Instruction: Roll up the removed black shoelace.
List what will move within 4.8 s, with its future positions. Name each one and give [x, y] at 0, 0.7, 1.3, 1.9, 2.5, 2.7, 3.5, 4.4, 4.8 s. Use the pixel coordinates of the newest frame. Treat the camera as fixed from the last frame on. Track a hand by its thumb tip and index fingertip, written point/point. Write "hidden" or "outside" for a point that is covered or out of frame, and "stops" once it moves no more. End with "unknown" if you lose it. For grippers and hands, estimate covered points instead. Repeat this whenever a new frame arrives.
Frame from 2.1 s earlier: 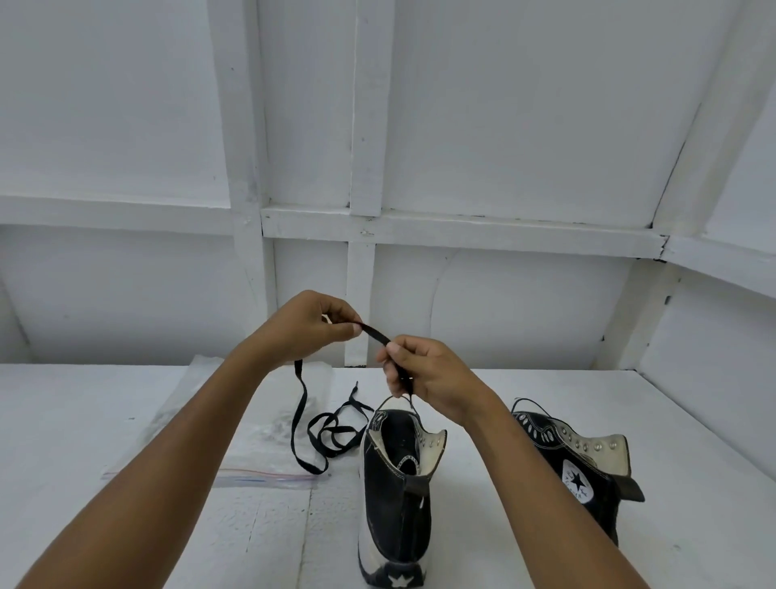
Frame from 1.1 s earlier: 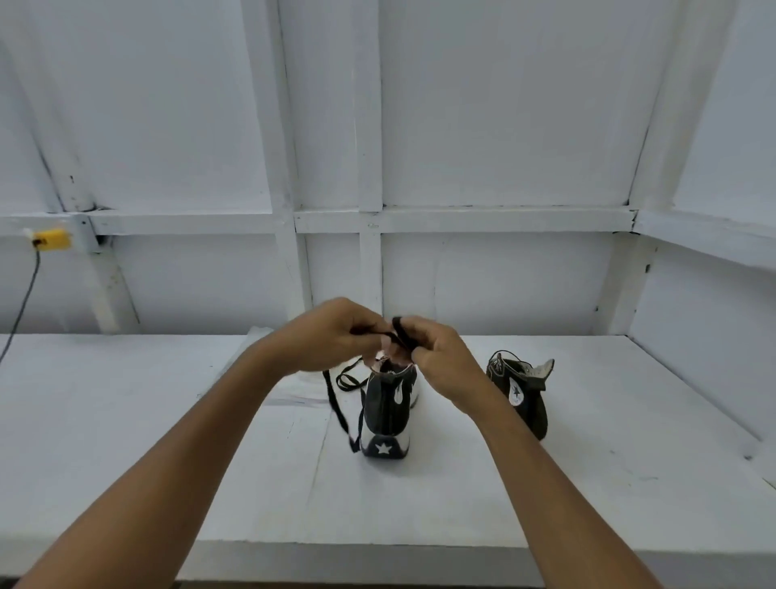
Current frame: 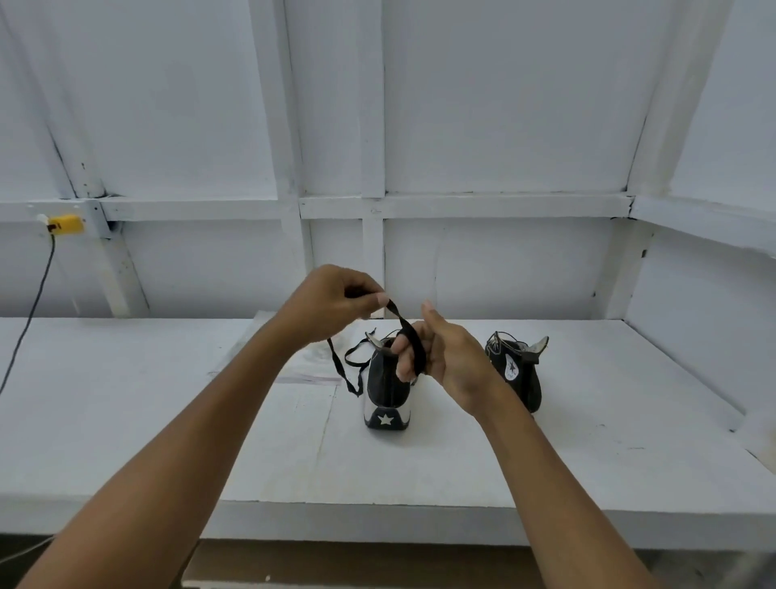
black shoelace: [412, 340] [426, 366] [465, 340] [478, 345] [483, 368] [484, 384] [523, 377] [510, 377] [514, 365]
left hand: [386, 296]/[386, 304] [415, 339]/[414, 349] [450, 387]/[449, 401] [456, 303]/[452, 312] [474, 359]/[464, 374] [462, 320]/[454, 333] [511, 333]/[504, 344] [496, 343]/[493, 351] [502, 334]/[485, 353]
right hand: [422, 301]/[393, 348] [450, 320]/[401, 357] [505, 310]/[451, 315] [496, 302]/[455, 344] [505, 326]/[463, 357] [493, 340]/[461, 384] [539, 330]/[492, 372] [515, 333]/[481, 370] [537, 335]/[515, 367]

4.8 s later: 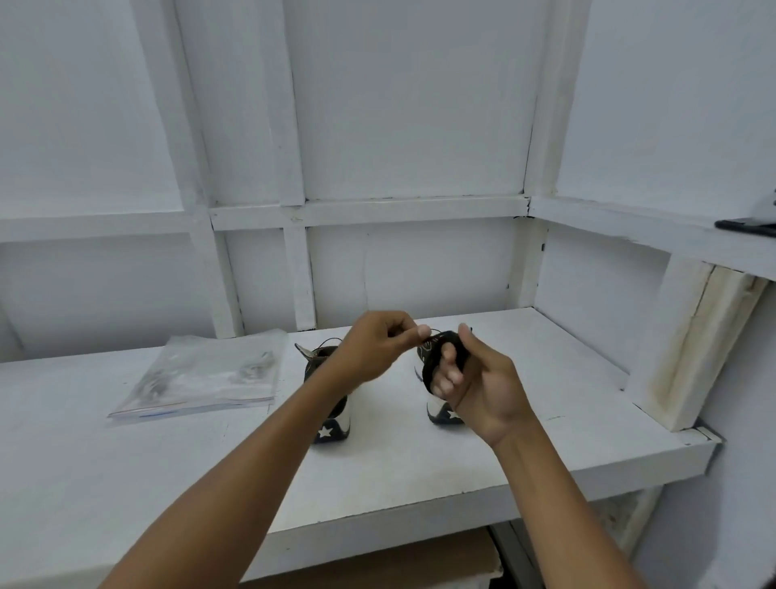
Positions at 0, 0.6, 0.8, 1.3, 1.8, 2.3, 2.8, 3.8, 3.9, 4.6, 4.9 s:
black shoelace: [441, 356] [459, 351] [470, 344] [468, 350] [499, 375] [532, 394] [561, 429] [643, 465] [637, 460] [639, 480] outside
left hand: [428, 328]/[414, 348] [444, 353]/[439, 349] [456, 363]/[457, 345] [466, 358]/[460, 349] [494, 382]/[490, 388] [524, 392]/[514, 393] [566, 424]/[541, 428] [632, 456]/[624, 459] [627, 451]/[619, 450] [629, 472]/[622, 463] [601, 470]/[611, 442]
right hand: [458, 324]/[441, 357] [467, 335]/[437, 335] [486, 332]/[454, 328] [490, 339]/[451, 338] [517, 363]/[482, 361] [532, 388]/[521, 397] [564, 408]/[554, 414] [648, 459]/[657, 458] [657, 464]/[665, 466] [662, 496]/[651, 468] [688, 515]/[664, 491]

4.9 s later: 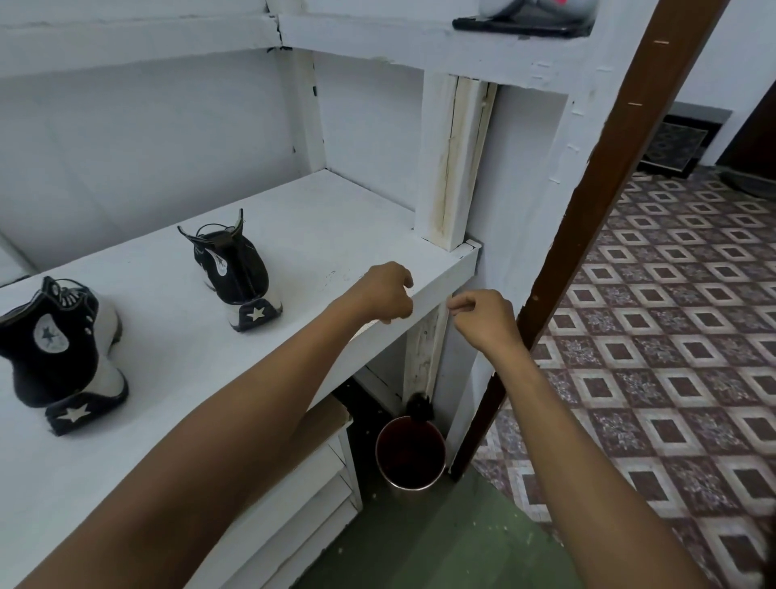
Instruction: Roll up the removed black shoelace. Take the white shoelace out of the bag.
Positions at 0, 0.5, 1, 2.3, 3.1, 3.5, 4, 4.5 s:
left hand: [403, 308]/[407, 280] [329, 265]/[346, 256] outside outside outside outside outside outside
right hand: [465, 315]/[449, 303] [401, 274]/[384, 270] [56, 266]/[17, 273] outside outside outside outside outside

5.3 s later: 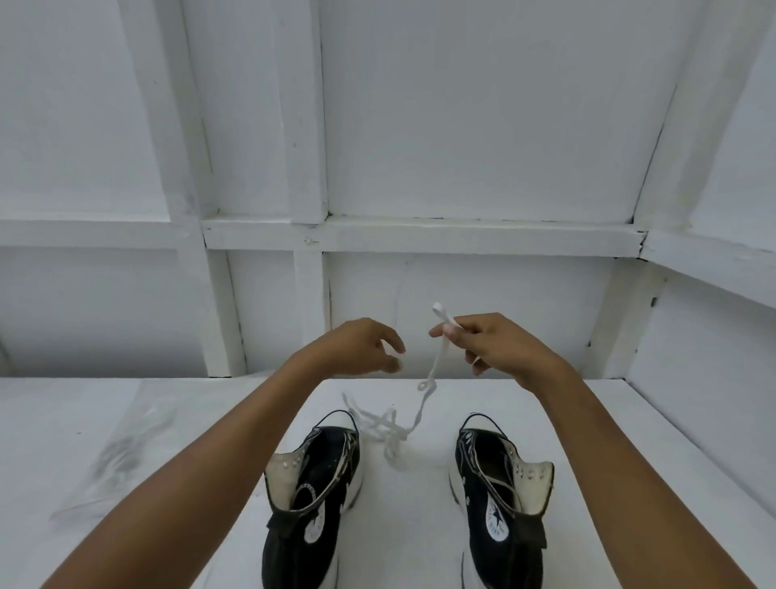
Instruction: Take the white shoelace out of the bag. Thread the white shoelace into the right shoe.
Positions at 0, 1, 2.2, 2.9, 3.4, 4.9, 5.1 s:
white shoelace: [400, 419] [419, 453] [415, 496] [393, 502] [398, 497] [431, 494] [441, 479]
black high-top sneaker: [502, 510] [502, 510] [509, 541] [516, 586] stops
left hand: [403, 363]/[404, 350] [485, 358]/[473, 361] [465, 432]/[459, 450] [448, 444]/[448, 447] [457, 445]/[445, 452] [480, 424]/[475, 432] [474, 398]/[472, 407]
right hand: [442, 321]/[430, 332] [486, 338]/[488, 354] [522, 449]/[513, 454] [507, 471]/[500, 470] [487, 477]/[479, 477] [489, 419]/[496, 430] [493, 475]/[504, 475]

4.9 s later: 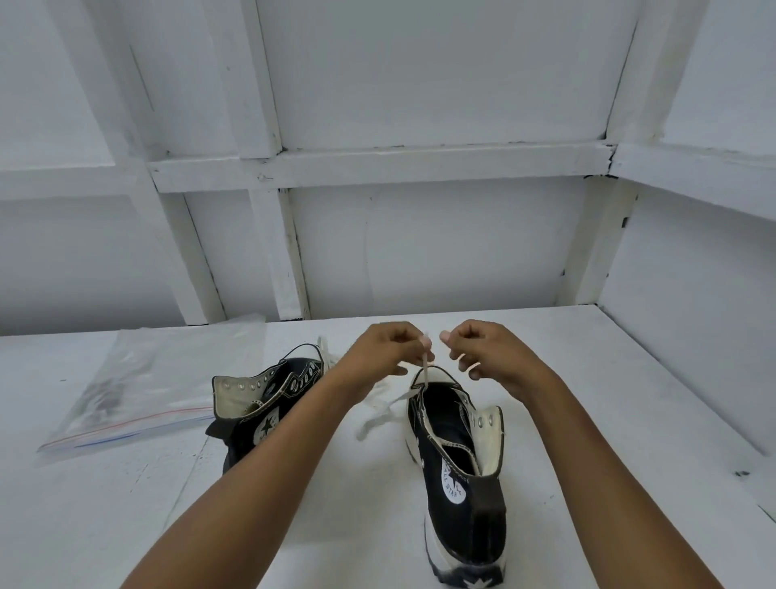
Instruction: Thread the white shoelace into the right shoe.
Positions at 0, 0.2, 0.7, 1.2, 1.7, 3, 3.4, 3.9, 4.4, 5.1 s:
white shoelace: [383, 407] [393, 393] [392, 411] [388, 412] [390, 410] [429, 392] [431, 373] [435, 325] [435, 258] [446, 130]
left hand: [430, 342]/[427, 350] [424, 318]/[424, 327] [441, 388]/[441, 392] [441, 387]/[445, 392] [456, 380]/[444, 383] [404, 379]/[388, 384] [420, 315]/[395, 312] [445, 182]/[450, 180] [463, 60]/[466, 65] outside
right hand: [440, 337]/[449, 348] [445, 389]/[457, 389] [467, 392]/[468, 393] [466, 390]/[467, 392] [477, 382]/[470, 384] [487, 332]/[500, 337] [495, 283]/[508, 291] [491, 198]/[497, 206] [516, 111]/[524, 114] outside

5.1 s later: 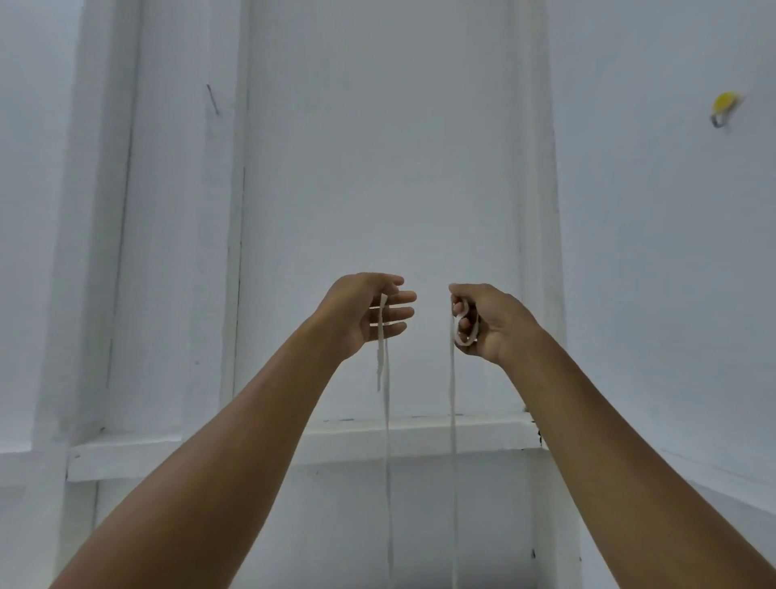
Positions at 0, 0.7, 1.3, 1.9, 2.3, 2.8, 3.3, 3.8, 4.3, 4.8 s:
white shoelace: [388, 437] [396, 334] [399, 308] [396, 299] [386, 314] [319, 432] outside outside outside outside
left hand: [392, 295]/[403, 287] [402, 211]/[412, 231] [404, 182]/[412, 191] [399, 173]/[410, 182] [388, 180]/[402, 192] [375, 276]/[383, 289] [354, 466]/[364, 466] outside outside outside
right hand: [448, 296]/[453, 303] [446, 199]/[432, 207] [427, 200]/[425, 196] [428, 189]/[425, 184] [429, 189]/[426, 185] [430, 288]/[428, 288] [428, 463]/[428, 468] outside outside outside

